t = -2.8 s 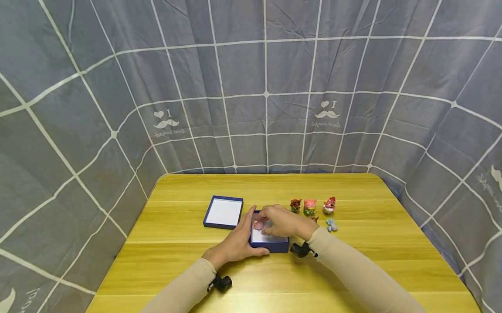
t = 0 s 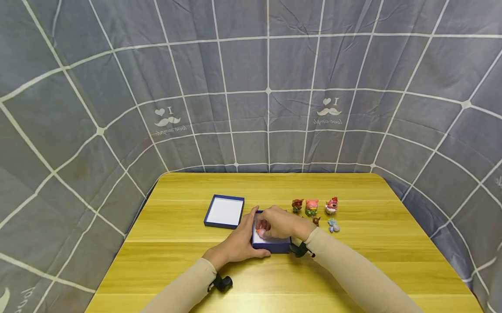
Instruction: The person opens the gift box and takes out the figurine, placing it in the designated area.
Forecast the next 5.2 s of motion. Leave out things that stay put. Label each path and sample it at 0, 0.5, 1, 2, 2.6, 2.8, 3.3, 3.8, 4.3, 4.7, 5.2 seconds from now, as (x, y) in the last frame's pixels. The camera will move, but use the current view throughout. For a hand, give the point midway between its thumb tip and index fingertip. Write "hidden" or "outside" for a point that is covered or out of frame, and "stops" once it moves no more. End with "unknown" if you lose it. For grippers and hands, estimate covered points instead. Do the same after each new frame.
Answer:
small pink figurine: (262, 231) (263, 231) (264, 230) (266, 228) (268, 226) (268, 225) (269, 226) (272, 226) (275, 226) (278, 225) (279, 225)
right hand: (258, 234) (258, 231) (259, 230) (262, 229) (264, 227) (264, 227) (265, 227) (266, 226) (270, 226) (272, 227) (274, 227)

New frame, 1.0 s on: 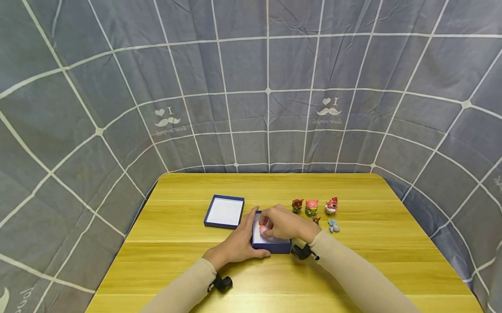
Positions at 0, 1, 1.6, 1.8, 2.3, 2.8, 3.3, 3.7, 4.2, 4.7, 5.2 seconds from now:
small pink figurine: (264, 230) (266, 228) (268, 226) (268, 226) (269, 226) (272, 226) (275, 226) (278, 225) stops
right hand: (259, 230) (262, 229) (264, 227) (264, 227) (265, 227) (266, 227) (270, 227) (272, 227) stops

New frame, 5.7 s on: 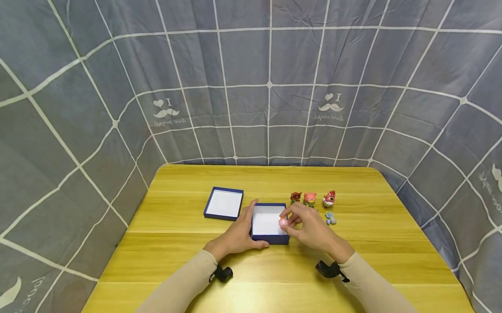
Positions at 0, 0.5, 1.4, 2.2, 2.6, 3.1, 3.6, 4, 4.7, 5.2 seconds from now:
small pink figurine: (283, 223) (286, 223) (292, 223) (295, 224) (296, 225) (298, 227) (300, 228) (303, 230) stops
right hand: (278, 224) (281, 223) (286, 224) (290, 225) (291, 227) (293, 228) (294, 230) (298, 231) stops

